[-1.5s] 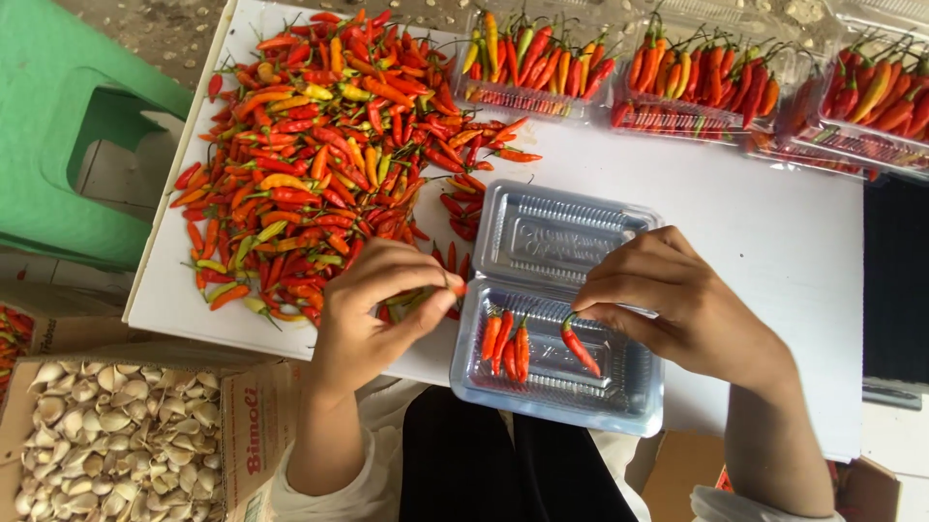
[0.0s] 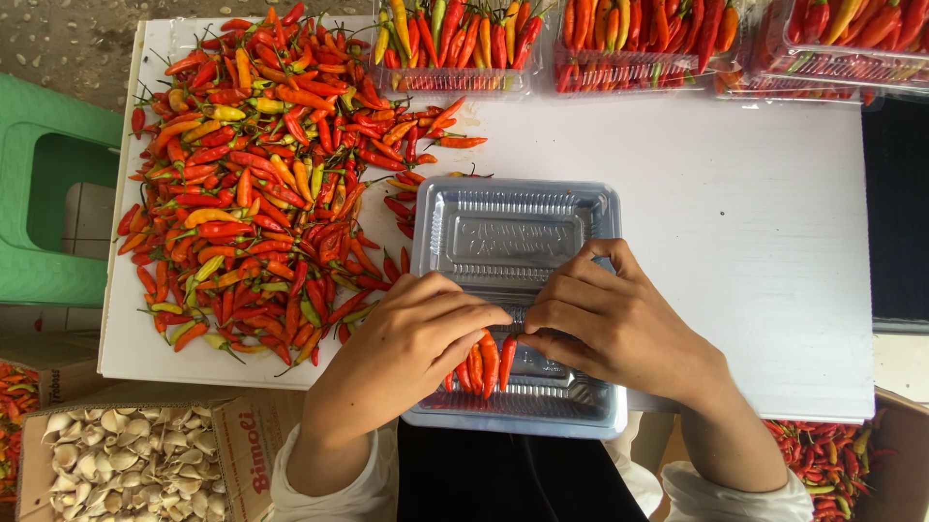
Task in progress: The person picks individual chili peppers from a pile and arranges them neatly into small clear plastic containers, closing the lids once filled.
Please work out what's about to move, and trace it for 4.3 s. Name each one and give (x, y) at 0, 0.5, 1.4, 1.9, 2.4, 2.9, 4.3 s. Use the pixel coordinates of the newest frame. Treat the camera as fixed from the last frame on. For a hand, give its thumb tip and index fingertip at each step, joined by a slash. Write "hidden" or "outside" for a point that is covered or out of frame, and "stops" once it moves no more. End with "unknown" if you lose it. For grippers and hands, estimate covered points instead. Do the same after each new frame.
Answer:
left hand: (484, 332)/(508, 316) (461, 331)/(479, 326) (328, 354)/(333, 334) (359, 360)/(360, 345) (352, 353)/(347, 341) (360, 349)/(348, 332) (475, 320)/(486, 307)
right hand: (522, 339)/(529, 326) (523, 348)/(518, 334) (517, 364)/(509, 351) (470, 401)/(464, 381) (371, 315)/(376, 321) (374, 313)/(383, 316) (539, 352)/(530, 332)

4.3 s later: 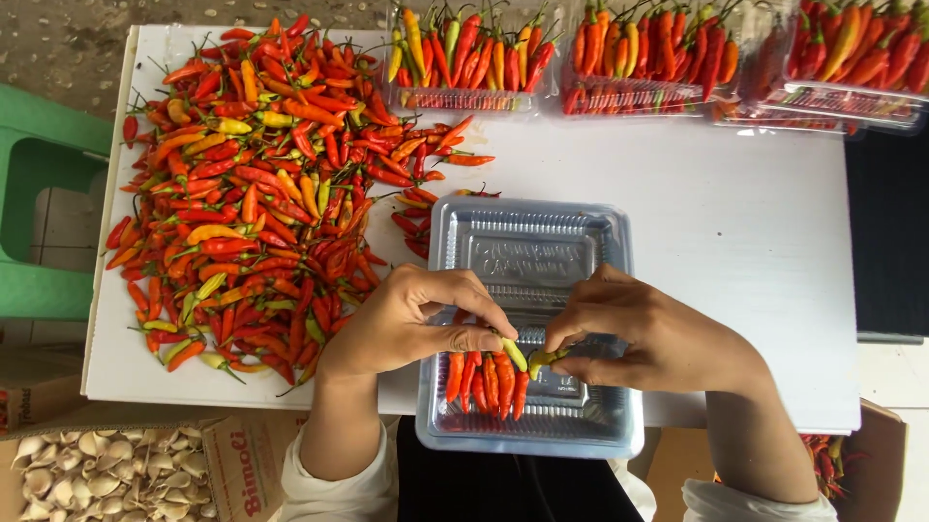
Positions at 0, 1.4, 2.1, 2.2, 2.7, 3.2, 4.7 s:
short pale green chili: (512, 352) (524, 362) hidden hidden hidden (543, 374) (542, 391)
long green chili: (543, 358) (535, 400) stops
left hand: (499, 346)/(509, 333) (500, 348)/(518, 338) (521, 355)/(532, 334) (521, 348)/(528, 333) (527, 335)/(517, 320) (516, 316)/(516, 298) (516, 319)/(520, 302)
right hand: (560, 376)/(549, 356) (541, 369)/(538, 344) (539, 358)/(529, 324) (540, 356)/(525, 322) (546, 340)/(528, 315) (556, 361)/(546, 348) (564, 331)/(563, 320)

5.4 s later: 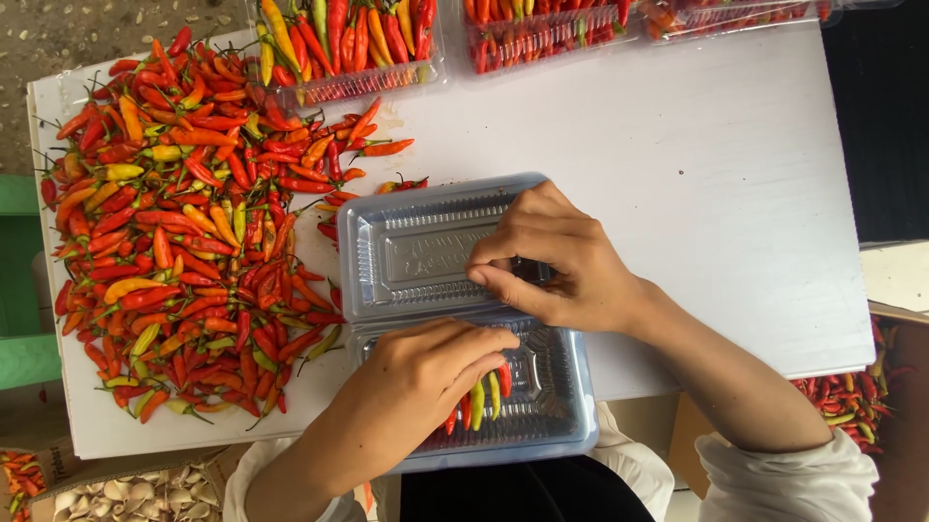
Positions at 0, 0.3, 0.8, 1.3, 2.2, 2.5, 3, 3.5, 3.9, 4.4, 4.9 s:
short red chili: (504, 378) (513, 385) (495, 399) (497, 373) (494, 381) (496, 385) (503, 371) stops
left hand: (504, 364)/(512, 345) (468, 386)/(509, 375) (481, 388)/(486, 390) (363, 367)/(389, 344) (378, 383)/(379, 370) (391, 367)/(396, 344) (319, 282)/(334, 271) (195, 239)/(202, 225) (291, 229)/(288, 207) (313, 227)/(312, 213) (340, 225)/(328, 222)
right hand: (472, 274)/(475, 270) (470, 274)/(474, 270) (469, 274)/(473, 273) (500, 360)/(485, 355) (488, 364)/(466, 343) (498, 381)/(465, 355) (478, 384)/(455, 365) (467, 321)/(454, 311) (474, 300)/(464, 288) (339, 233)/(331, 216) (360, 194)/(366, 195)

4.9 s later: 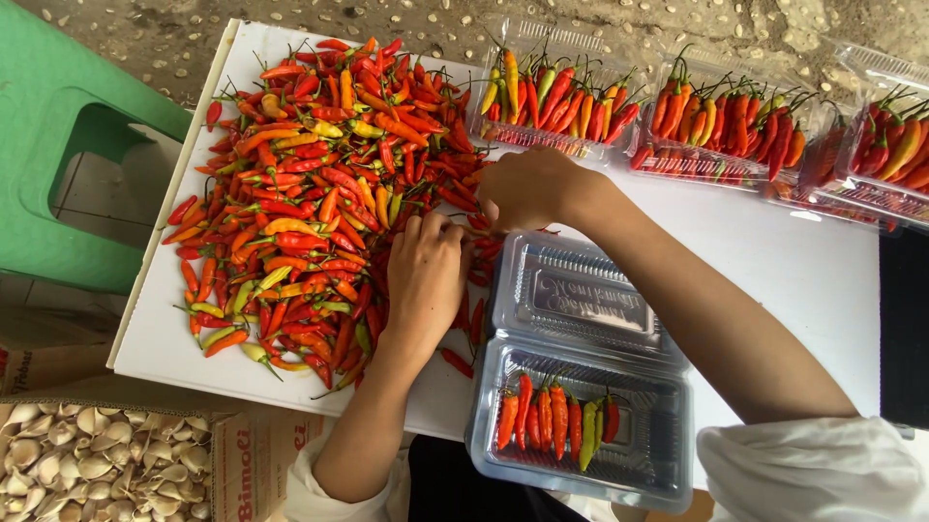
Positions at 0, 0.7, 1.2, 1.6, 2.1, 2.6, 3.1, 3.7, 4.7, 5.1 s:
small red and yellow chili pair: hidden hidden hidden (517, 218) (623, 364) (676, 383) (662, 446) (633, 428) (644, 433) (635, 441)
glossy red chili: hidden hidden (477, 232) (486, 222) (516, 222) (605, 287) (662, 412) (654, 376) (651, 368) (651, 365)
left hand: (470, 245)/(459, 239) (463, 229)/(454, 228) (463, 227)/(455, 226) (464, 218)/(462, 215) (485, 222)/(483, 213) (569, 277)/(567, 264) (647, 390)/(648, 380) (633, 348)/(634, 343) (627, 343)/(628, 338) (627, 343)/(628, 338)
right hand: (501, 227)/(504, 229) (496, 229)/(503, 225) (495, 208)/(499, 208) (554, 217)/(542, 212) (675, 357)/(645, 344) (724, 392)/(693, 373) (671, 444)/(669, 432) (658, 394)/(676, 412) (669, 402)/(694, 422) (653, 406)/(667, 424)

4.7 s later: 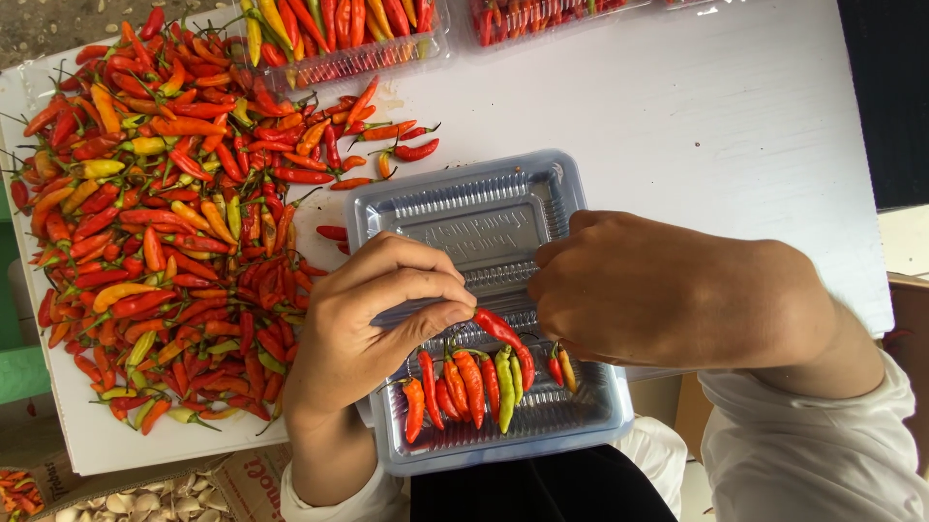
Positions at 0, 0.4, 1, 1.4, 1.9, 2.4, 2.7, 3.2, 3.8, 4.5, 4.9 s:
small red and yellow chili pair: (562, 370) (562, 377) (587, 389) (575, 387) stops
glossy red chili: (498, 328) (497, 326) (493, 324) (493, 325) (493, 325) (522, 368) (558, 389) (563, 378) (556, 374) stops
left hand: (469, 304)/(469, 298) (469, 304)/(469, 298) (464, 301)/(464, 294) (464, 301)/(464, 294) (464, 301)/(464, 293) (516, 374)/(501, 349) (566, 374)/(551, 378) (542, 347)/(564, 348) (488, 333)/(493, 307) (296, 181)/(297, 160) (345, 206)/(358, 168)
right hand: (582, 325)/(614, 338) (572, 332)/(592, 347) (596, 361)/(618, 367) (587, 341)/(609, 361) (572, 362)/(588, 382) (620, 300)/(585, 282) (604, 298)/(615, 317) (613, 301)/(626, 331) (615, 298)/(608, 312) (549, 289)/(500, 251) (471, 143)/(453, 126)

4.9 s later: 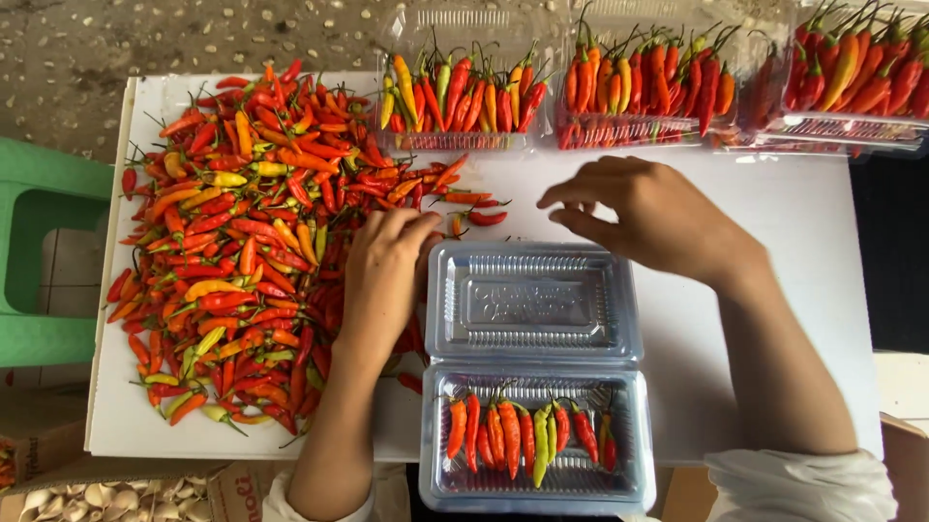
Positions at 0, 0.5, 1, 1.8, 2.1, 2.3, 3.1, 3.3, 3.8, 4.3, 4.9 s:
small yellow-orange chili: (456, 225) (456, 225) (467, 218) (530, 200) (553, 203) (567, 219) (565, 392) (565, 430) (582, 426) (585, 441) (585, 441)
small orange chili: hidden hidden hidden hidden hidden hidden (534, 397) (535, 391) (538, 381) (560, 402) (600, 447)
left hand: (414, 246)/(433, 217) (428, 241)/(429, 228) (450, 230)/(445, 217) (463, 228)/(460, 217) (449, 214)/(455, 208) (445, 217)/(439, 212) (535, 367)/(534, 365) (531, 359)/(533, 358) (536, 355)/(538, 355) (558, 381)/(560, 377) (604, 411)/(594, 416)
right hand: (555, 221)/(540, 204) (487, 220)/(465, 198) (501, 205)/(487, 204) (559, 179)/(547, 176) (585, 181)/(572, 178) (598, 202)/(584, 193) (613, 475)/(602, 471) (610, 411)/(627, 428) (645, 393)/(644, 424) (623, 395)/(608, 400) (628, 368)/(628, 379)

